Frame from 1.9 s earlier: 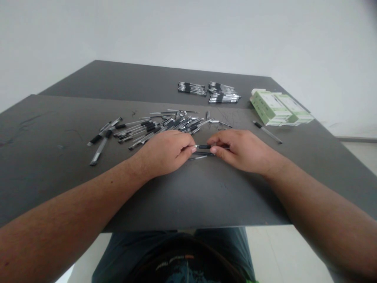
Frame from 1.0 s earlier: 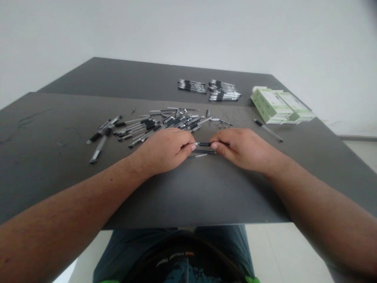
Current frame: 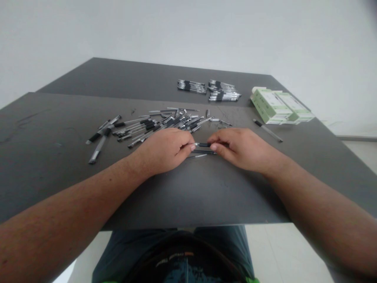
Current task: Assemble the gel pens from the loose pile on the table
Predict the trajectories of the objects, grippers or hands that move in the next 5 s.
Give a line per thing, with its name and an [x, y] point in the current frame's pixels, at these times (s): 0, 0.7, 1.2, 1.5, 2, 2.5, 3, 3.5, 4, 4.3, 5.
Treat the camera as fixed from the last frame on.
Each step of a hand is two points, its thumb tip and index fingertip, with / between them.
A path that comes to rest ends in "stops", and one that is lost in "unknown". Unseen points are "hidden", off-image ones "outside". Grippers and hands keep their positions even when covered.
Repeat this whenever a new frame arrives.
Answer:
gel pen with black grip and silver tip: [209, 145] [210, 145] [210, 145] [211, 145] [224, 120] [226, 118] [223, 121] [213, 140] [211, 142] [214, 140] [212, 137]
left hand: [193, 146]/[190, 148] [193, 145]/[190, 148] [193, 145]/[190, 149] [193, 145]/[190, 149] [190, 144]/[189, 146] [190, 145]/[188, 148] [191, 146]/[188, 148] [197, 148]/[196, 144] [199, 153]/[199, 146] [195, 148]/[197, 143] [194, 138]/[190, 134]
right hand: [212, 147]/[210, 146] [212, 148]/[211, 149] [212, 148]/[210, 148] [212, 149]/[210, 148] [225, 128]/[222, 126] [221, 123]/[221, 122] [219, 123]/[219, 123] [205, 144]/[207, 147] [201, 150]/[208, 150] [204, 147]/[212, 148] [213, 140]/[211, 144]

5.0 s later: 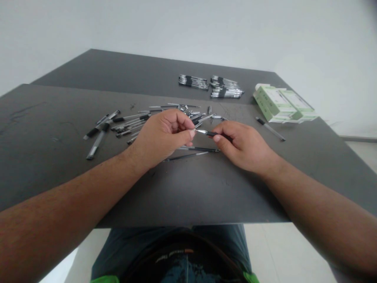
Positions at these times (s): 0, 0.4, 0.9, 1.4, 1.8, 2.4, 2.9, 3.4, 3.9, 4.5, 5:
gel pen with black grip and silver tip: [214, 134] [219, 129] [220, 128] [230, 115] [248, 115] [240, 121] [222, 137] [219, 138] [223, 133] [220, 147] [224, 139]
clear pen cap with black clip: hidden hidden hidden hidden [238, 129] [235, 127] [209, 145] [205, 148] [209, 146] [204, 148] [208, 146]
left hand: [195, 135]/[191, 131] [186, 138]/[188, 140] [189, 139]/[190, 141] [189, 137]/[194, 135] [187, 133]/[190, 132] [188, 135]/[190, 134] [199, 145]/[210, 136] [202, 143]/[201, 145] [203, 147]/[201, 145] [204, 154]/[199, 151] [204, 152]/[203, 146]
right hand: [215, 137]/[213, 142] [217, 132]/[218, 138] [218, 130]/[220, 137] [228, 117]/[228, 124] [243, 122]/[248, 123] [239, 131]/[241, 131] [214, 149]/[217, 146] [207, 147]/[212, 149] [216, 147]/[210, 144] [209, 153]/[208, 149] [212, 149]/[215, 146]

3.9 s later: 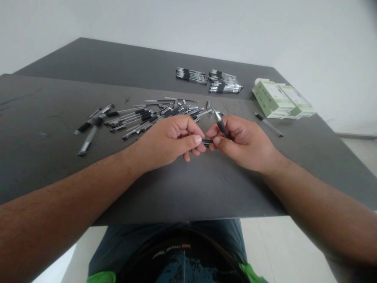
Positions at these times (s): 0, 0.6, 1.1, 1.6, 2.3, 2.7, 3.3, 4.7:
gel pen with black grip and silver tip: [223, 128] [220, 142] [224, 134] [225, 143] [233, 135] [235, 136] [232, 142] [230, 148]
clear pen cap with black clip: [207, 141] [203, 144] [207, 141] [204, 143] [210, 143] [210, 146] [210, 146] [207, 149]
left hand: [202, 142]/[199, 140] [202, 149]/[197, 146] [203, 148]/[202, 141] [203, 151]/[201, 147] [206, 146]/[196, 154] [213, 150]/[199, 159] [207, 150]/[198, 161] [205, 158]/[200, 157]
right hand: [215, 143]/[209, 140] [207, 148]/[207, 144] [211, 144]/[214, 141] [205, 149]/[220, 149] [213, 150]/[227, 150] [213, 152]/[228, 151] [210, 154]/[225, 154] [216, 153]/[222, 159]

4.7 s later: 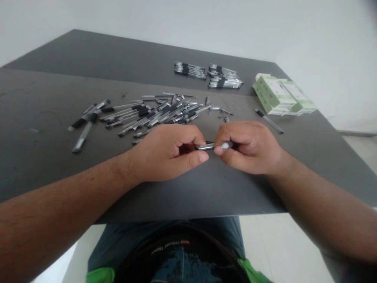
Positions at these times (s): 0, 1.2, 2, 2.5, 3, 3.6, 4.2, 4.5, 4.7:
gel pen with black grip and silver tip: [230, 145] [214, 160] [233, 142] [228, 144] [223, 147] [224, 126] [221, 124] [219, 128] [217, 128]
clear pen cap with black clip: [206, 146] [194, 153] [209, 145] [208, 146] [206, 145] [199, 126] [196, 122] [200, 127] [201, 127]
left hand: [204, 156]/[199, 154] [202, 156]/[190, 157] [203, 147]/[200, 152] [203, 149]/[189, 155] [199, 142]/[197, 151] [190, 130]/[192, 125] [186, 125]/[189, 121] [190, 128]/[194, 125] [192, 130]/[195, 127]
right hand: [215, 150]/[221, 156] [218, 158]/[206, 162] [215, 148]/[221, 154] [211, 149]/[221, 153] [217, 148]/[217, 154] [220, 130]/[219, 133] [221, 127]/[219, 130] [217, 130]/[215, 132] [217, 130]/[214, 133]

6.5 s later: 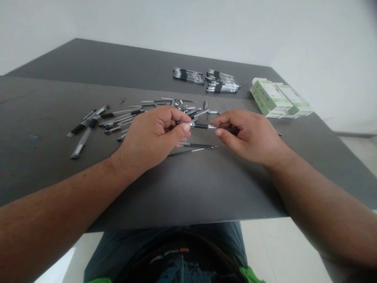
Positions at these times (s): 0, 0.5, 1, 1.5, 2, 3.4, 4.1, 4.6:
gel pen with black grip and silver tip: [210, 127] [210, 123] [209, 130] [202, 88] [191, 81] hidden hidden hidden
clear pen cap with black clip: [190, 125] [187, 121] [188, 126] [189, 82] hidden hidden hidden hidden
left hand: [190, 126]/[189, 124] [188, 123]/[187, 120] [186, 129]/[184, 116] [187, 135]/[191, 126] [191, 138]/[194, 132] [176, 118]/[180, 118] [167, 133]/[169, 134] [158, 136]/[161, 136]
right hand: [218, 133]/[212, 129] [218, 126]/[217, 129] [213, 132]/[210, 135] [206, 94]/[204, 94] [189, 87]/[192, 80] [215, 127]/[211, 125] [231, 116]/[228, 113] [242, 111]/[240, 110]

